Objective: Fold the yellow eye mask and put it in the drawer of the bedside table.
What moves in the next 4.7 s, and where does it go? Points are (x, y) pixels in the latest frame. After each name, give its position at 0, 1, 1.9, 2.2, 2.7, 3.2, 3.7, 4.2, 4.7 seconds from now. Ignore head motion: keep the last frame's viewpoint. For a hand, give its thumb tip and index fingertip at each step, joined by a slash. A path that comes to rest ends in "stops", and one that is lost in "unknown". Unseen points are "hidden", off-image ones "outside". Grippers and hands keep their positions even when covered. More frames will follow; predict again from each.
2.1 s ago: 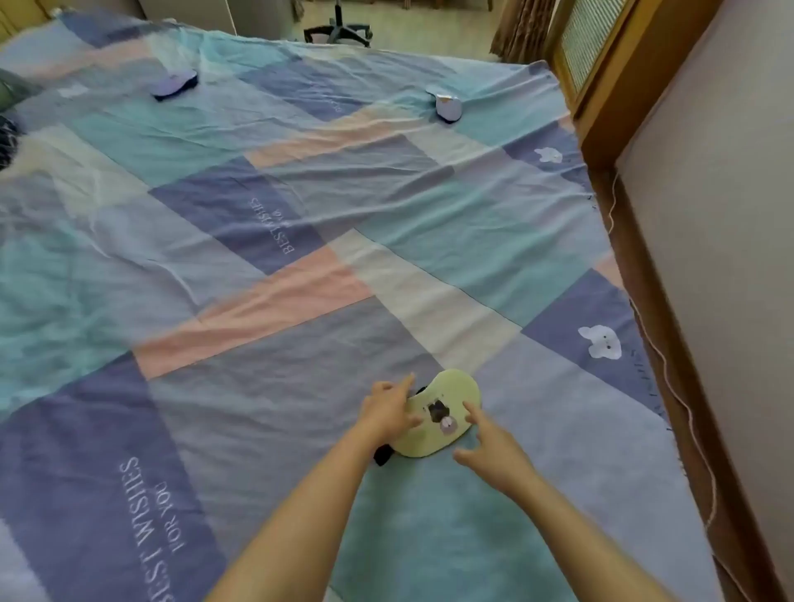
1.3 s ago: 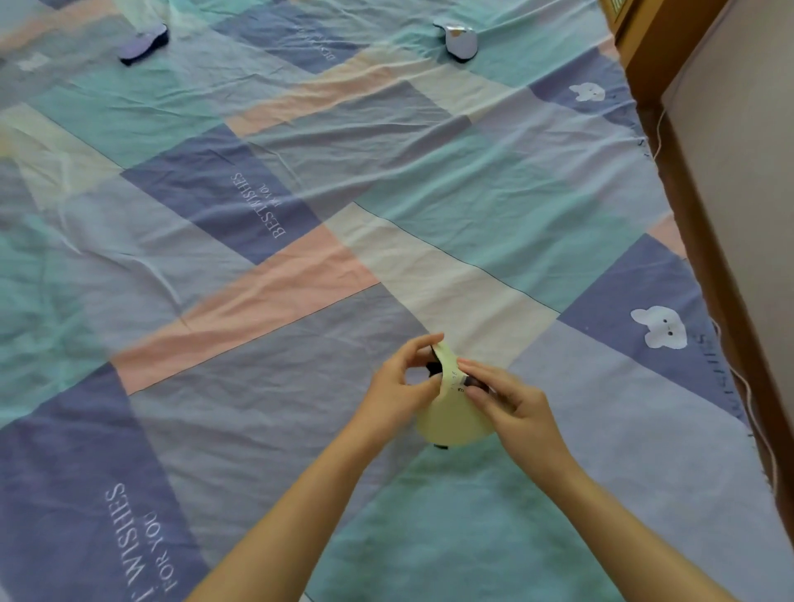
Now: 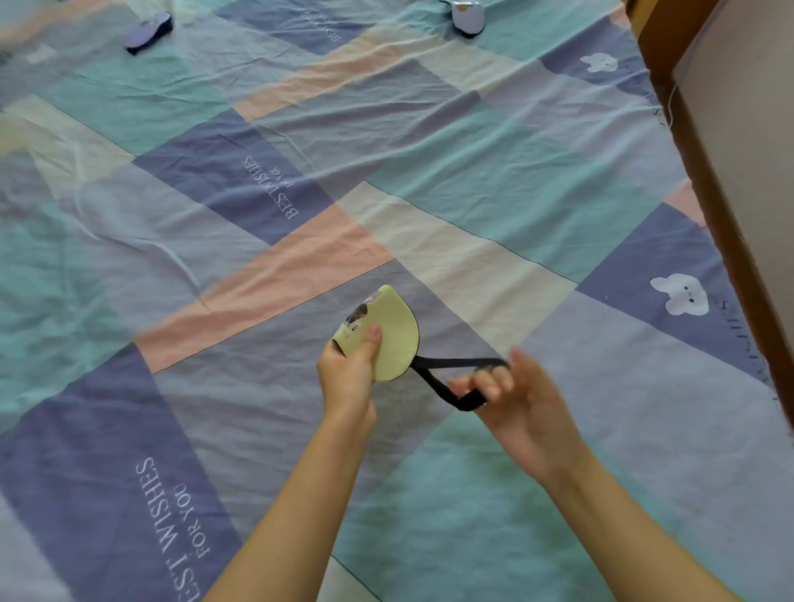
yellow eye mask: (382, 333) (386, 340) (422, 367) (414, 352) (408, 372) (333, 340) hidden hidden hidden
left hand: (379, 327)/(369, 322) (384, 332)/(377, 321) (405, 344)/(417, 341) (391, 341)/(402, 331) (380, 361)/(404, 344) (273, 335)/(268, 303) outside unknown
right hand: (496, 351)/(496, 384) (431, 397)/(448, 333) (417, 411)/(428, 374) (414, 404)/(452, 328) (395, 396)/(407, 337) (334, 354)/(330, 303) unknown

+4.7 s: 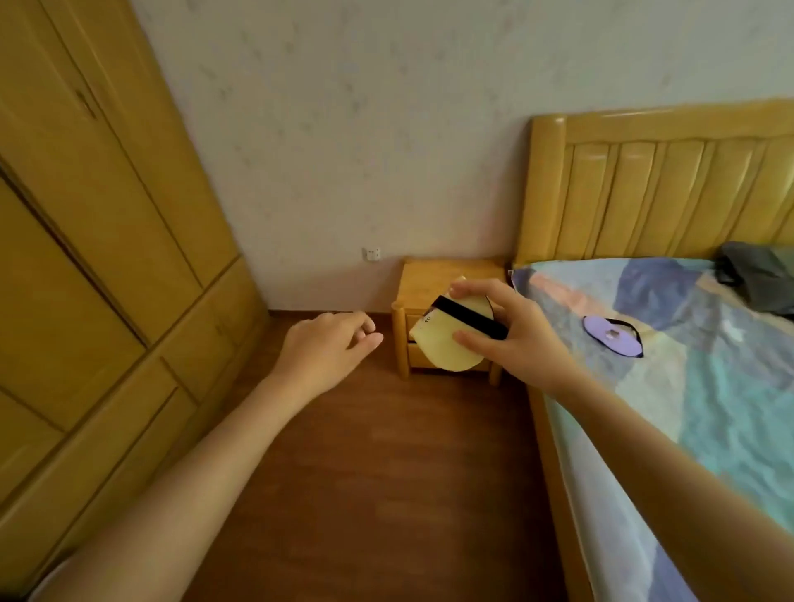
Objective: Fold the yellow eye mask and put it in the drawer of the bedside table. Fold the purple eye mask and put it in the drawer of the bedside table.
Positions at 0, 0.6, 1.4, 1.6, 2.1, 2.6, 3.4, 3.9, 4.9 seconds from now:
yellow eye mask: (454, 330) (450, 296) (457, 324) (461, 323) (470, 326) (477, 329) (467, 346) stops
wooden bedside table drawer: (444, 325) (444, 325) (452, 339) stops
left hand: (382, 328)/(375, 326) (424, 295)/(421, 299) (428, 318)/(442, 332) (431, 317)/(443, 328) (434, 320)/(446, 332) (445, 324)/(444, 320) (453, 326)/(454, 326) (457, 330)/(455, 333) (611, 321)/(619, 319)
right hand: (457, 333)/(453, 287) (448, 287)/(444, 270) (455, 318)/(454, 307) (459, 318)/(458, 307) (467, 321)/(467, 310) (474, 325)/(473, 316) (472, 342)/(465, 332) (471, 326)/(467, 323) (621, 322)/(621, 314)

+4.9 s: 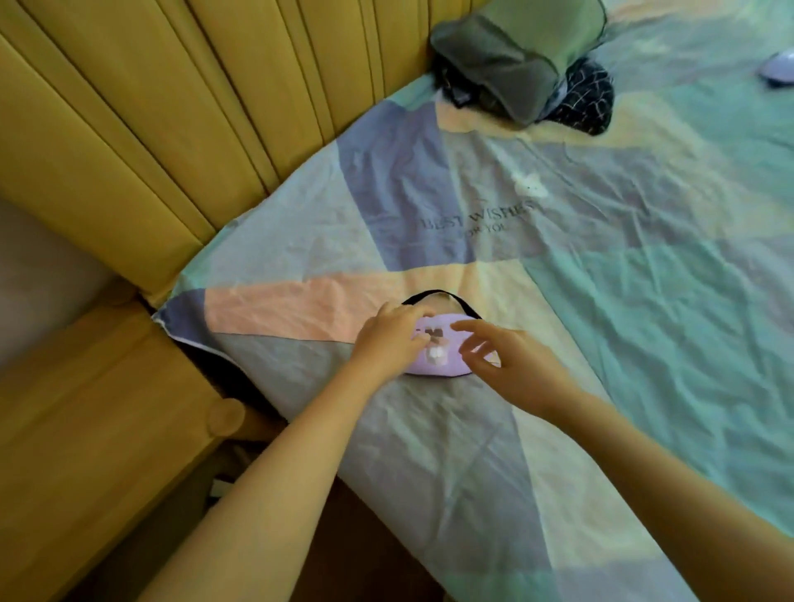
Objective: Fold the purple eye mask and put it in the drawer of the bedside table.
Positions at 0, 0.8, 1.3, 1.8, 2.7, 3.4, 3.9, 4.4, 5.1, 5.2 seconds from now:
purple eye mask: (435, 345) (510, 323) (486, 252) (446, 270) (493, 313) (499, 325) (497, 351) (504, 349) (457, 349) (451, 347)
left hand: (430, 333)/(432, 310) (536, 281)/(518, 232) (489, 249)/(484, 240) (444, 273)/(437, 261) (495, 318)/(502, 286) (506, 330)/(523, 314) (510, 357)/(517, 346) (510, 359)/(502, 322) (471, 312)/(463, 307) (459, 309)/(454, 307)
right hand: (467, 354)/(449, 328) (513, 323)/(538, 263) (491, 326)/(500, 310) (596, 293)/(564, 266) (473, 359)/(533, 269) (483, 361)/(508, 290) (484, 389)/(504, 322) (554, 312)/(492, 317) (459, 353)/(455, 334) (453, 358)/(464, 323)

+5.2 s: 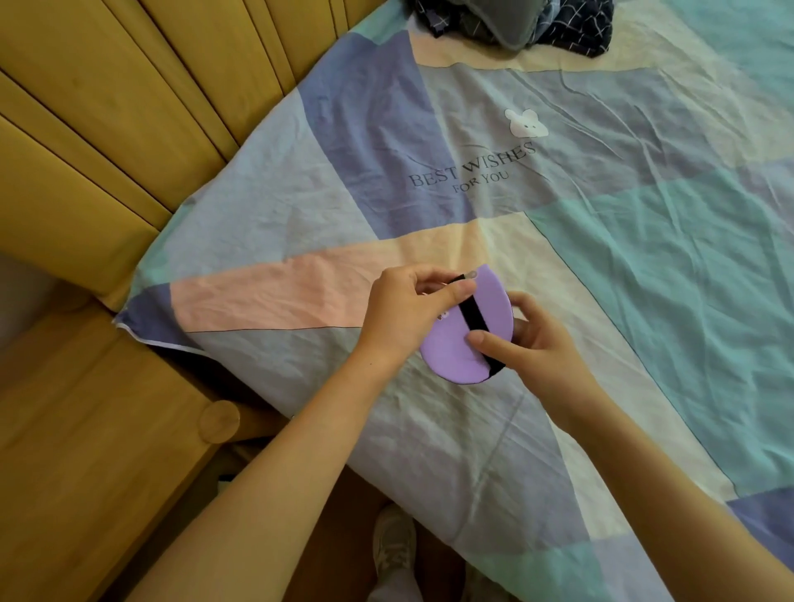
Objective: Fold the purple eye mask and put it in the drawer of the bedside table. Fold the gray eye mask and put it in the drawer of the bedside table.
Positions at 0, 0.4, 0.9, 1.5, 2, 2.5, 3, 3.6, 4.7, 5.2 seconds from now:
purple eye mask: (469, 326) (430, 301) (263, 408) outside (174, 583) (182, 580) outside hidden hidden hidden
left hand: (474, 281)/(465, 278) (404, 257)/(410, 270) (176, 439)/(173, 415) outside outside outside outside unknown
right hand: (471, 339)/(478, 295) (420, 350)/(432, 273) (307, 432)/(280, 351) outside/(127, 595) (202, 573)/(174, 545) (207, 565)/(178, 535) outside unknown

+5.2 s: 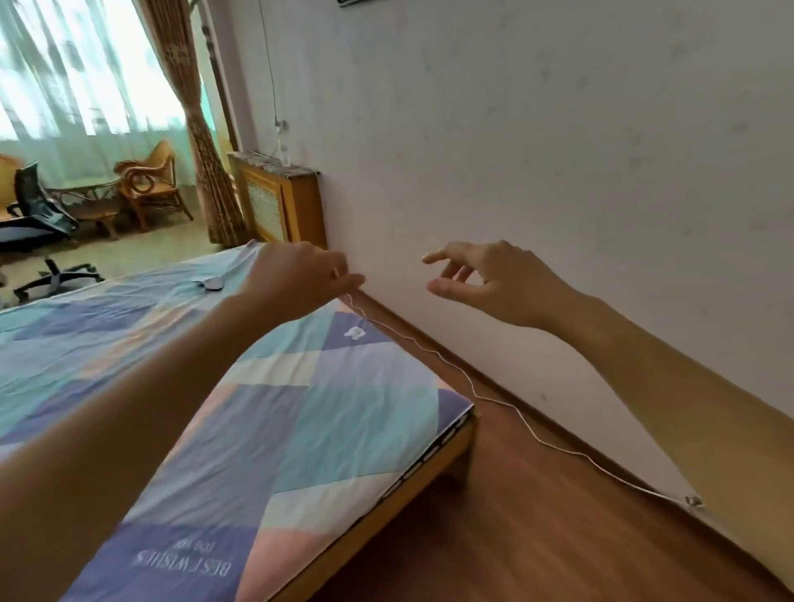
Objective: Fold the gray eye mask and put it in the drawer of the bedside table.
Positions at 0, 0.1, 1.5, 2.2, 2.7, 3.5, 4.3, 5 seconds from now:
gray eye mask with orange cartoon: (212, 284) (212, 284) (212, 284) (212, 284) (212, 284) (215, 283) (203, 267) (214, 275)
left hand: (365, 275)/(341, 271) (415, 256)/(391, 250) (410, 156)/(398, 156) (287, 188)/(277, 194) (226, 229)/(224, 233) (211, 277)/(200, 281) (203, 260)/(198, 260) (213, 270)/(209, 271)
right hand: (426, 281)/(420, 260) (472, 253)/(463, 241) (442, 143)/(433, 142) (310, 169)/(305, 174) (243, 204)/(241, 208) (221, 274)/(208, 276) (219, 259)/(217, 262) (238, 262)/(238, 264)

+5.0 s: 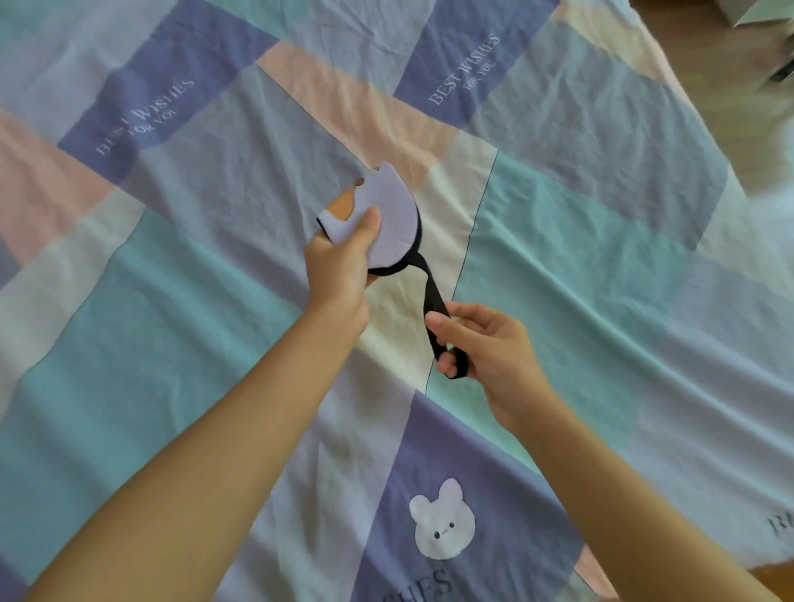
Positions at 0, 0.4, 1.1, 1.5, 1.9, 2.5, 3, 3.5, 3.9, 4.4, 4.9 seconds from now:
gray eye mask with orange cartoon: (375, 221) (369, 271) (358, 295) (403, 449) hidden hidden hidden hidden hidden hidden hidden
left hand: (375, 209)/(364, 194) (370, 266)/(360, 240) (360, 289)/(351, 260) (396, 441)/(369, 438) unknown
right hand: (427, 318)/(434, 321) (478, 273)/(468, 237) (393, 354)/(416, 282) (401, 491)/(409, 389) unknown

